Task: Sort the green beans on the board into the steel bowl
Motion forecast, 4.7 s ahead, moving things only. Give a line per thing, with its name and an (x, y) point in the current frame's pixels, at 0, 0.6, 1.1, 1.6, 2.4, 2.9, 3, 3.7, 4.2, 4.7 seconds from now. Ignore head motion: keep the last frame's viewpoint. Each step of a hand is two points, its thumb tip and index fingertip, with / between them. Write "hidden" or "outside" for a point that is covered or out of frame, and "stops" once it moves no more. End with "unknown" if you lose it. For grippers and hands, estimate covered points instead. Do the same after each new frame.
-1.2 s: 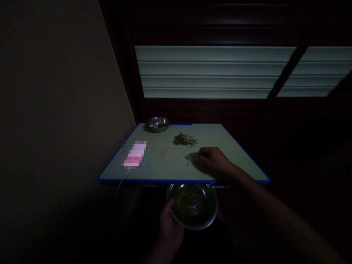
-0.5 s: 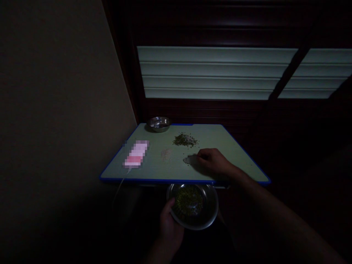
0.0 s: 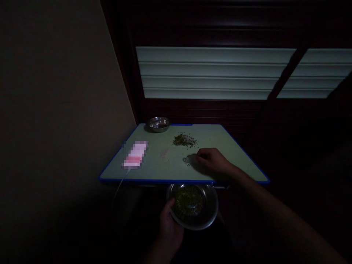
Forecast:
small clear plastic scraper: (191, 158) (187, 166) (185, 174) (196, 160) (177, 159) (190, 158) (189, 157) (185, 156) stops
right hand: (197, 158)/(197, 162) (192, 165)/(196, 167) (193, 175)/(195, 177) (201, 159)/(203, 163) (181, 161)/(181, 164) (194, 159)/(196, 163) (193, 158)/(195, 162) (188, 157)/(193, 158) stops

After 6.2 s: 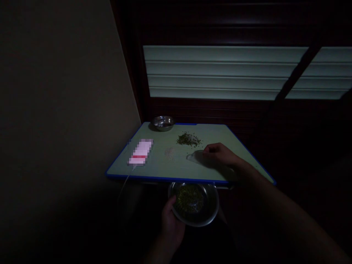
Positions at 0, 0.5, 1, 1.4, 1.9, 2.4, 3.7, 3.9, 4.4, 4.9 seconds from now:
small clear plastic scraper: (195, 155) (200, 155) (196, 157) (194, 158) (186, 154) (193, 149) (202, 161) (196, 164) (190, 173) (203, 141)
right hand: (202, 156)/(206, 157) (206, 156)/(208, 158) (202, 159)/(203, 163) (200, 160)/(199, 164) (193, 155)/(193, 159) (200, 149)/(198, 149) (209, 163)/(209, 163) (204, 166)/(205, 167) (198, 173)/(199, 173) (210, 146)/(208, 144)

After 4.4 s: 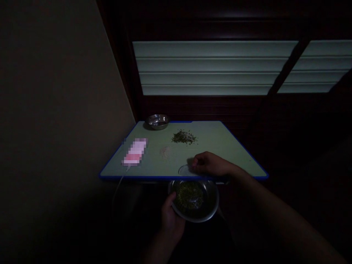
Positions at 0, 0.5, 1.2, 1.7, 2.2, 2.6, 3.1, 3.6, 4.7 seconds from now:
small clear plastic scraper: (185, 170) (198, 138) (198, 141) (196, 141) (194, 141) (193, 142) (197, 142) (197, 144) (192, 143)
right hand: (194, 170)/(194, 170) (205, 142)/(203, 140) (205, 143)/(203, 144) (203, 143)/(200, 143) (201, 143)/(198, 142) (200, 143)/(197, 143) (204, 143)/(201, 143) (205, 145)/(201, 145) (200, 144)/(197, 144)

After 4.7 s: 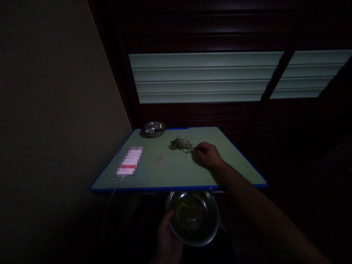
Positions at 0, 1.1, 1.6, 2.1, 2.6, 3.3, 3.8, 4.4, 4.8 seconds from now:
small clear plastic scraper: (190, 150) (188, 152) (187, 155) (195, 150) (187, 158) (190, 152) (191, 149) stops
right hand: (197, 151)/(195, 151) (195, 152)/(192, 152) (194, 153)/(192, 153) (201, 149)/(200, 151) (193, 158)/(190, 154) (197, 151)/(195, 152) stops

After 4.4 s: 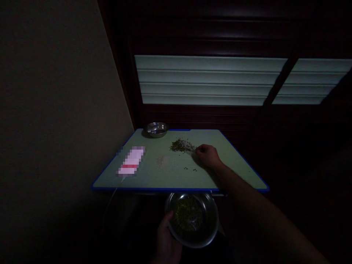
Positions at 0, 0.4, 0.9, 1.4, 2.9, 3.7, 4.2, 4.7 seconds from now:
small clear plastic scraper: (191, 150) (191, 150) (189, 150) (188, 152) (185, 147) (183, 156) (182, 160) (185, 162)
right hand: (197, 152)/(196, 151) (196, 152)/(195, 151) (195, 151)/(194, 150) (195, 151)/(194, 151) (190, 150)/(189, 149) (186, 157)/(185, 153) (187, 160)/(183, 157) (193, 162)/(192, 159)

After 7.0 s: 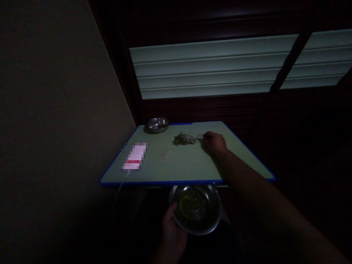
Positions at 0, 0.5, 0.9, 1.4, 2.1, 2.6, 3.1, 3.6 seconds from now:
small clear plastic scraper: (200, 137) (197, 141) (198, 142) (200, 147) stops
right hand: (205, 138)/(203, 137) (202, 142)/(200, 142) (204, 142)/(203, 143) (205, 149)/(207, 147) (202, 149)/(205, 148) stops

